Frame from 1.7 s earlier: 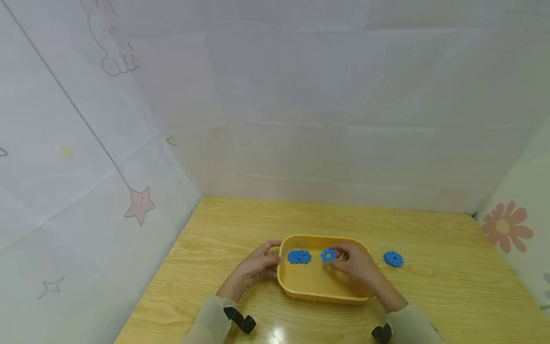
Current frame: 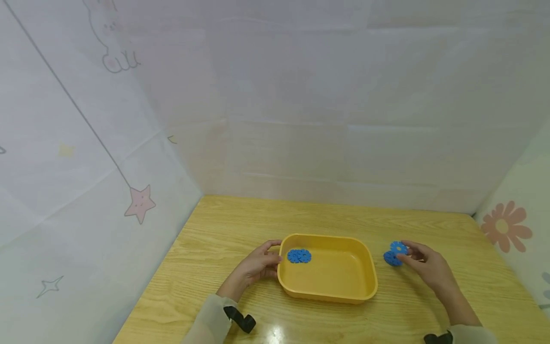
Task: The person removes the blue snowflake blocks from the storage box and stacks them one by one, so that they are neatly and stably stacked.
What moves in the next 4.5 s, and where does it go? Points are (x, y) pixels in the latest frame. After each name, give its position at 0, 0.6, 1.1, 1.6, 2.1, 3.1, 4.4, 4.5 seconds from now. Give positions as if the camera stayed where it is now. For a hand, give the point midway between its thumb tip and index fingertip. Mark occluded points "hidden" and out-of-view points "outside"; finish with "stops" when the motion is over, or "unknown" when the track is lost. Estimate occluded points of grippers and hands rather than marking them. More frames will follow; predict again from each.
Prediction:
right hand: (392, 248) (392, 253) (393, 256) (390, 257) (389, 258) (389, 258) (354, 240) (349, 240)

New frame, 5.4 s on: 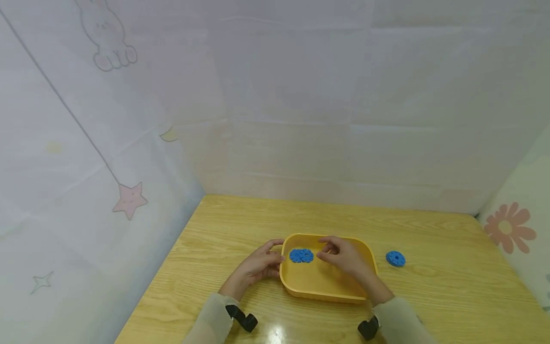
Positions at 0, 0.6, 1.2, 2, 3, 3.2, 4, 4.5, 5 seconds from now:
right hand: (311, 248) (302, 254) (300, 257) (298, 259) (297, 263) stops

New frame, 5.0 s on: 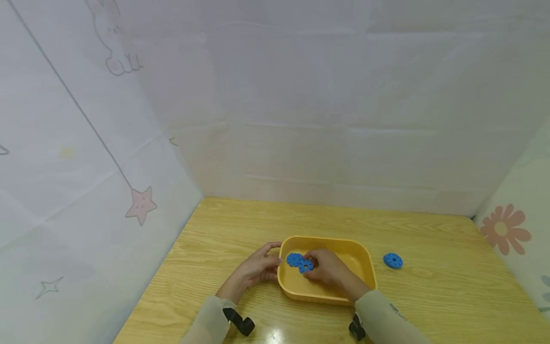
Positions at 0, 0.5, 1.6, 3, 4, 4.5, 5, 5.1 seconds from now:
blue snowflake block: (306, 266) (314, 260) (378, 251) (395, 257) stops
right hand: (296, 269) (304, 263) (369, 251) (386, 259) (385, 259) (380, 247) (349, 243) (343, 244)

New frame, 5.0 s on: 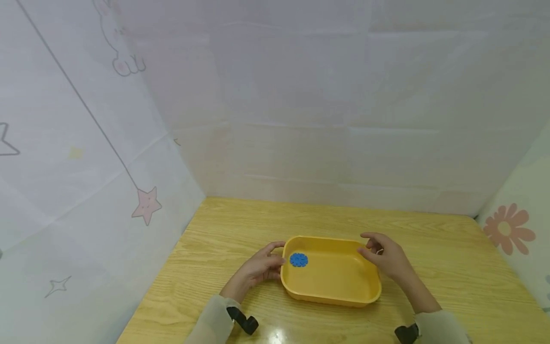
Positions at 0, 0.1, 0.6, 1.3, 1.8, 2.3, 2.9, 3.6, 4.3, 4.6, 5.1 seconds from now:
blue snowflake block: (298, 260) (298, 260) (298, 260) (298, 260) (298, 260) (297, 259) (297, 260) (297, 260) (299, 259) (301, 255) (315, 252)
right hand: (352, 243) (346, 243) (318, 246) (298, 253) (291, 258) (288, 261) (289, 261) (288, 262) (289, 262) (293, 259) (306, 255)

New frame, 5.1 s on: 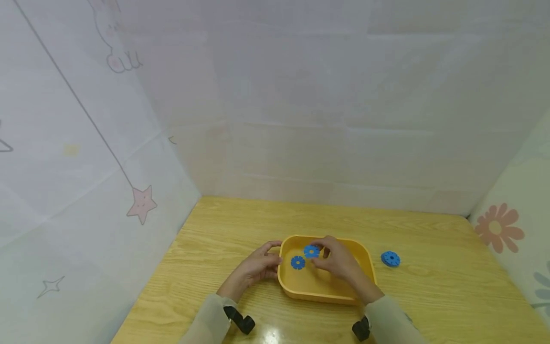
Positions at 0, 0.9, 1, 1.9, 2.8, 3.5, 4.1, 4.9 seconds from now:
blue snowflake block: (312, 251) (355, 247) (361, 247) (399, 251) (395, 257) (392, 256) stops
right hand: (303, 254) (348, 249) (353, 249) (390, 252) (387, 258) (386, 257) (374, 242) (323, 243)

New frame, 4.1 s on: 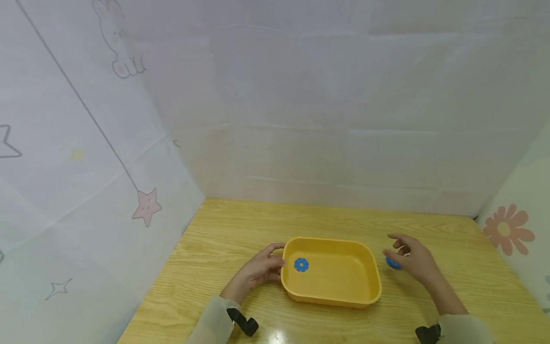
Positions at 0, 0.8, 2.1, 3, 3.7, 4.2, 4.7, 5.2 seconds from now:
blue snowflake block: (302, 265) (302, 265) (302, 265) (302, 265) (303, 265) (306, 260) (326, 255) (351, 252)
right hand: (378, 244) (326, 245) (295, 259) (292, 266) (293, 267) (297, 262) (316, 257) (341, 253)

